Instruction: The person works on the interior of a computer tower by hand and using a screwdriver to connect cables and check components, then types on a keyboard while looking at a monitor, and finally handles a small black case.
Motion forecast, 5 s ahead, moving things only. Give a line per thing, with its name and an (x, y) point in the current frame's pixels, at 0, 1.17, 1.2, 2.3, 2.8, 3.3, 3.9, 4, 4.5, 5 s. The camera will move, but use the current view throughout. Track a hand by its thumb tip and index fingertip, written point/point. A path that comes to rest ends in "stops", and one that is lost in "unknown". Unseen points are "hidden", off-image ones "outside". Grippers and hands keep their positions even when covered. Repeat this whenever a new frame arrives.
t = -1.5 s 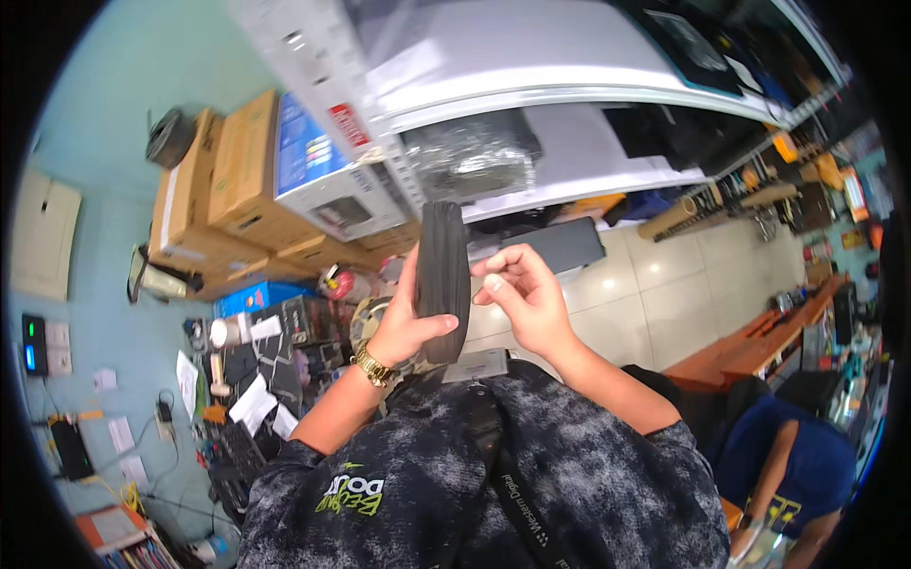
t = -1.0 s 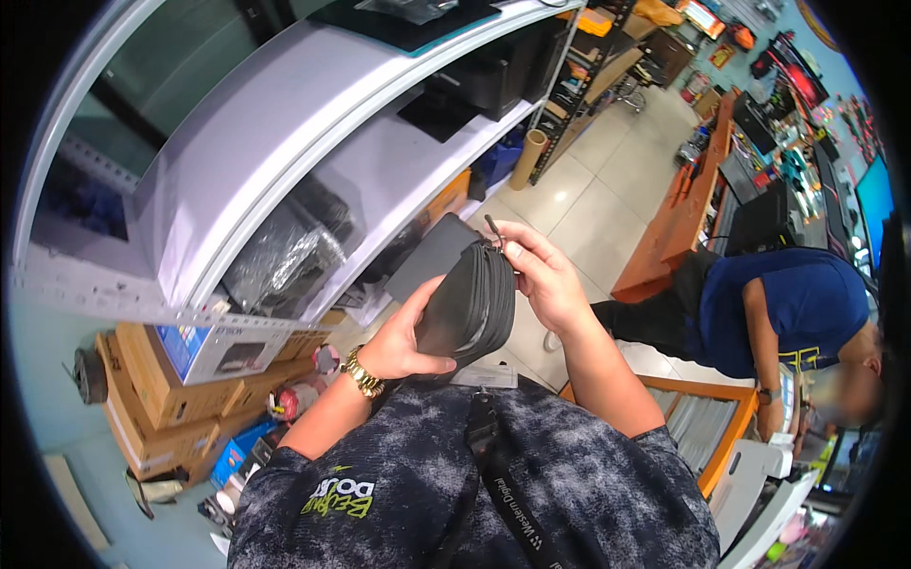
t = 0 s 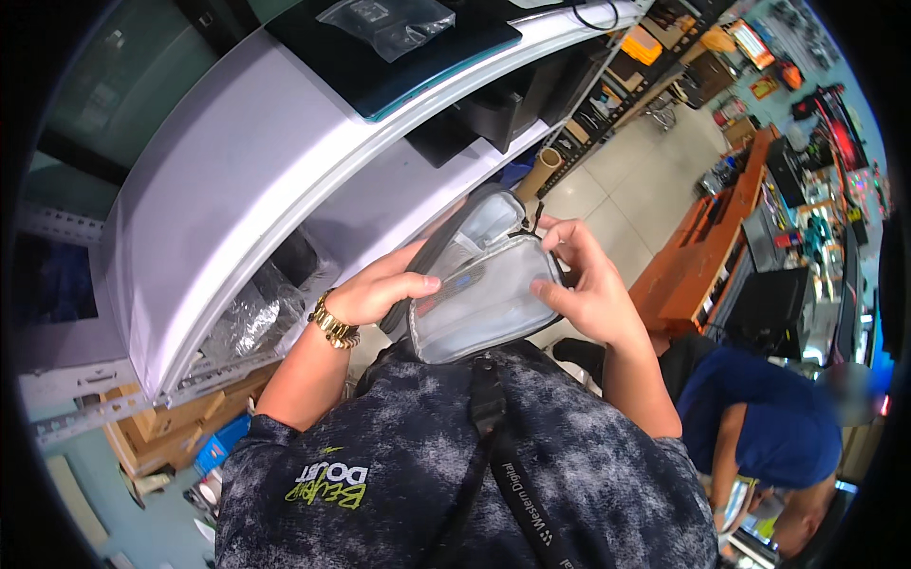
small black zippered case: (477, 282) (418, 346) (413, 348) (335, 434) (280, 513) (279, 563) (248, 552) (241, 544) (227, 528) (216, 542)
left hand: (435, 285)/(459, 247) (402, 371)/(420, 309) (396, 373)/(415, 310) (314, 414)/(345, 399) (279, 524)/(268, 503) outside/(267, 559) (249, 552)/(243, 544) (240, 544)/(238, 536) (230, 527)/(230, 519) (229, 547)/(210, 525)
right hand: (536, 291)/(541, 254) (439, 346)/(426, 335) (434, 348)/(422, 337) (319, 432)/(311, 435) (328, 505)/(304, 492) (268, 529)/(268, 531) (226, 559)/(227, 555) (213, 550)/(215, 546) (185, 514)/(188, 515) (196, 542)/(198, 539)

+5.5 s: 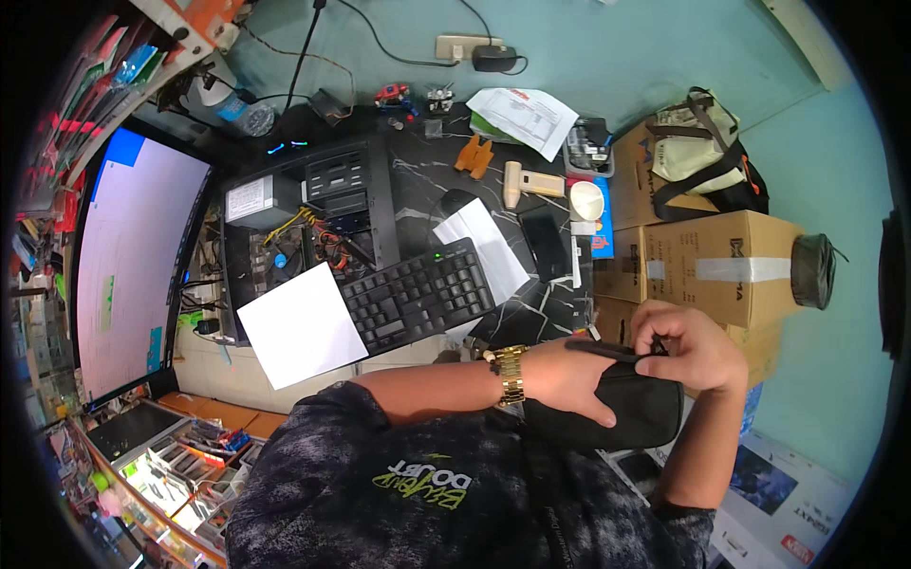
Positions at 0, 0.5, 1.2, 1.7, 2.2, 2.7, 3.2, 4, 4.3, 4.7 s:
small black zippered case: (619, 400) (603, 383) (628, 408) (602, 295) (634, 290) (636, 367) (548, 125) (515, 93) hidden hidden
left hand: (611, 422)/(623, 366) (607, 402)/(604, 353) (613, 429)/(615, 372) (607, 283)/(606, 281) (638, 283)/(631, 265) (616, 374)/(636, 324) (537, 129)/(533, 102) (509, 97)/(507, 90) (585, 215)/(575, 192) (521, 443)/(525, 430)
right hand: (640, 368)/(648, 357) (642, 339)/(645, 306) (673, 370)/(657, 366) (616, 402)/(630, 387) (598, 370)/(583, 388) (707, 344)/(693, 371) (581, 422)/(590, 416) (513, 479)/(508, 485) (520, 474)/(517, 474) (481, 534)/(478, 532)

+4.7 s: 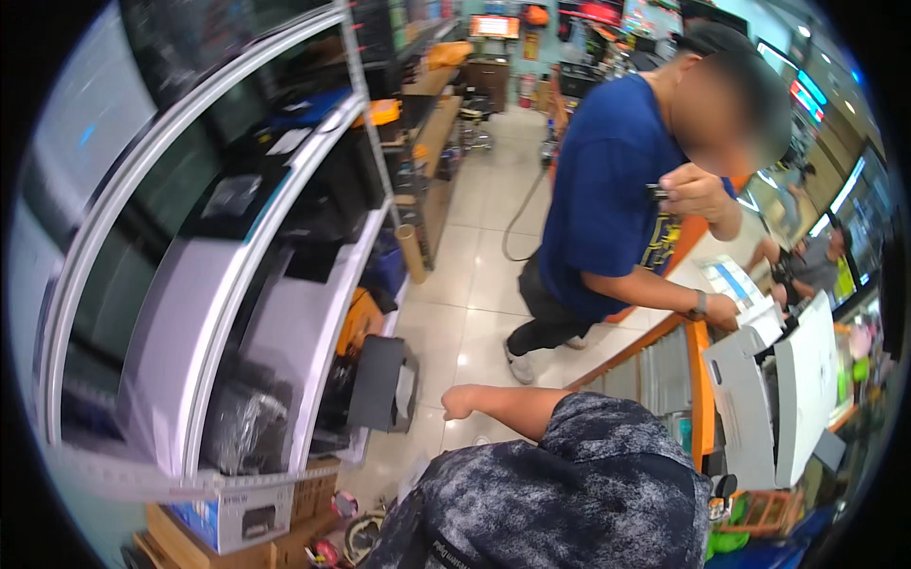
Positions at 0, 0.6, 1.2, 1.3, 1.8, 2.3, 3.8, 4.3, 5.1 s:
blue and black USB flash drive: hidden (675, 217) (420, 191) (390, 229) (454, 151) (522, 118) (563, 54) (579, 82) (584, 92)
left hand: (379, 536)/(375, 538) (370, 415)/(365, 421) (365, 271)/(371, 276) (373, 244)/(380, 247) (446, 146)/(452, 161) (519, 113)/(518, 120) (559, 51)/(561, 54) (579, 80)/(577, 83) (585, 91)/(583, 93)
right hand: (442, 420)/(448, 409) (688, 223)/(660, 195) (415, 197)/(415, 206) (396, 214)/(403, 222) (449, 151)/(451, 152) (514, 114)/(519, 115) (613, 38)/(623, 41) (585, 93)/(594, 100) (584, 94)/(595, 98)

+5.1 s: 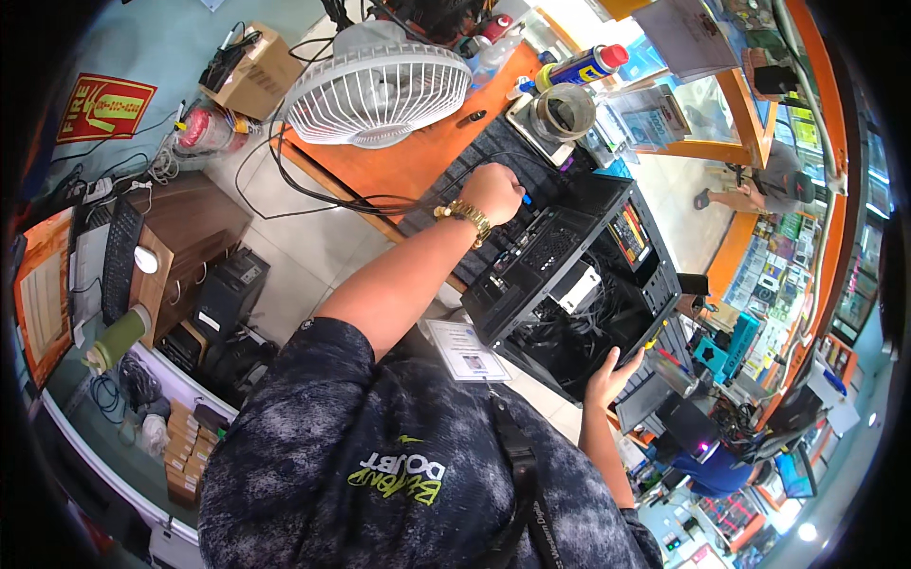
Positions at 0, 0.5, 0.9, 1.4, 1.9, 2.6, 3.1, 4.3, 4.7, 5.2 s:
blue and black USB flash drive: (525, 198) (508, 222) (490, 245) (492, 247) (492, 245) hidden hidden hidden hidden hidden
left hand: (522, 189)/(512, 188) (504, 211)/(496, 216) (484, 237)/(480, 242) (484, 239)/(481, 246) (486, 237)/(482, 246) (819, 135)/(805, 104) unknown
right hand: (616, 349)/(643, 349) (615, 349)/(643, 349) (615, 348)/(644, 348) (614, 348)/(644, 349) (610, 345)/(641, 347) (781, 352)/(806, 355) (832, 236)/(835, 234) (828, 246)/(846, 244) (817, 242)/(837, 243) (814, 236)/(830, 238)

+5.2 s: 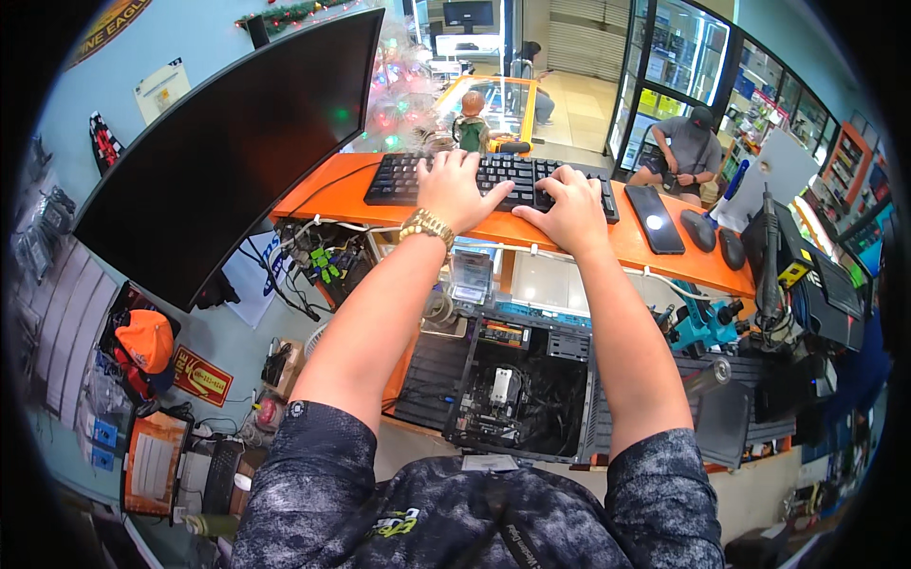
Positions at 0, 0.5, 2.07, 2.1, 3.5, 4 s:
left hand: (504, 187)/(472, 156) (509, 188)/(477, 142) (526, 192)/(508, 170) stops

